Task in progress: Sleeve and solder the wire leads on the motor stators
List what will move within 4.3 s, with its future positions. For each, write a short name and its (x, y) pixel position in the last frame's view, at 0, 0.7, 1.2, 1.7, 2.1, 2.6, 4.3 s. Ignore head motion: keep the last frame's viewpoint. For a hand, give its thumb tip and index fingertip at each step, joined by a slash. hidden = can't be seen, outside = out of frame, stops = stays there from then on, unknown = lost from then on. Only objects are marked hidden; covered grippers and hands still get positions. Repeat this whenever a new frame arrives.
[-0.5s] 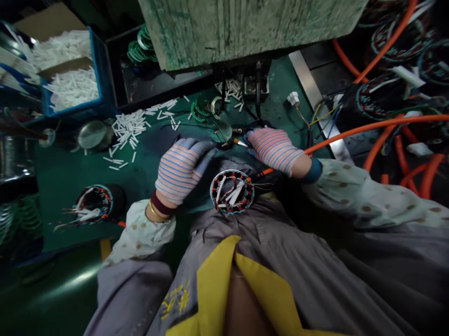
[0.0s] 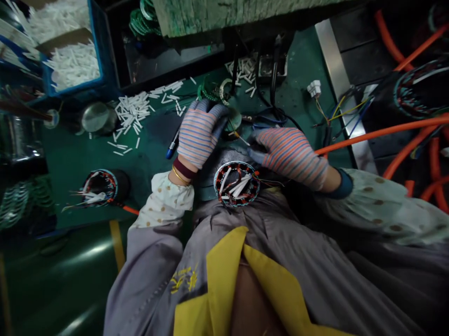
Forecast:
black soldering iron: (276, 58) (276, 58) (276, 58) (276, 58) (276, 58) (276, 58) (253, 134)
small red-handled brush: (243, 141) (251, 131) stops
small white wire sleeve: hidden hidden hidden (223, 133) (227, 129) (236, 129) hidden
left hand: (227, 117)/(224, 112) (235, 154)/(231, 149) (214, 133)/(214, 130) (234, 131)/(222, 132) (238, 129)/(226, 130) (247, 130)/(228, 133) unknown
right hand: (248, 147)/(249, 146) (252, 165)/(242, 157) (229, 144)/(238, 153) (231, 139)/(230, 147) (235, 136)/(235, 146) (239, 155)/(238, 156) (240, 128)/(237, 115)

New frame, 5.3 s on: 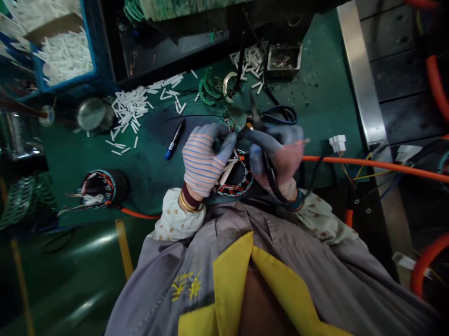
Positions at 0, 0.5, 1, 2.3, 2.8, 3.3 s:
black soldering iron: (268, 162) (271, 175) hidden (266, 173) (254, 146) (267, 170)
left hand: (237, 133)/(230, 137) (228, 139)/(227, 138) (234, 137)/(225, 136) (230, 136)/(222, 136) (230, 132)/(222, 135) (231, 132)/(223, 133)

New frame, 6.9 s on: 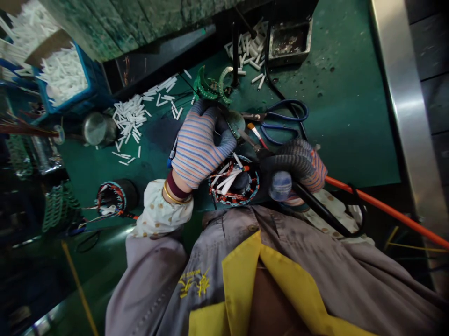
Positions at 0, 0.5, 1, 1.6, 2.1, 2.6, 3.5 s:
black soldering iron: (277, 171) (274, 170) (277, 170) (278, 170) (370, 57) (310, 16) (310, 16)
blue-handled scissors: (279, 119) (279, 119) (279, 119) (279, 119) (279, 119) (279, 119) (276, 151)
left hand: (226, 133)/(219, 133) (229, 123)/(222, 133) (223, 130)/(219, 132) (220, 129)/(217, 128) (221, 126)/(217, 125) (222, 116)/(219, 104) (223, 120)/(222, 122)
right hand: (260, 173)/(251, 167) (267, 174)/(251, 169) (256, 168)/(248, 167) (256, 167)/(245, 166) (344, 55)/(330, 26) unknown

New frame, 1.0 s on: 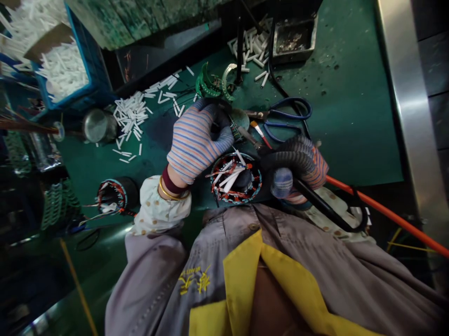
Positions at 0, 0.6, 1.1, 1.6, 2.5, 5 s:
black soldering iron: (279, 168) (280, 168) (376, 54) (309, 27) stops
blue-handled scissors: (281, 116) (281, 116) (281, 116) (281, 116) (279, 149) (286, 113)
left hand: (225, 128)/(222, 129) (222, 127)/(219, 126) (224, 124)/(219, 123) (225, 113)/(221, 102) (226, 118)/(224, 120) (154, 108)/(147, 111)
right hand: (258, 167)/(249, 166) (258, 165)/(246, 164) (351, 51)/(336, 22) unknown

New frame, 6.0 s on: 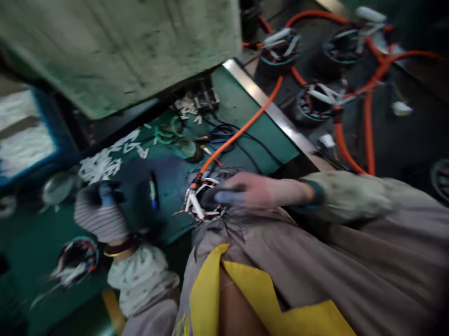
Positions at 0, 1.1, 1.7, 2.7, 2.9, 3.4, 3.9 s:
small white wire sleeve: hidden hidden hidden (185, 161) (184, 160) (191, 163) (199, 171)
left hand: (105, 185)/(106, 180) (181, 152)/(190, 146) (205, 179)/(199, 184) (176, 156)/(174, 158) (174, 154)/(173, 157) (189, 151)/(184, 159) (188, 160)/(186, 152)

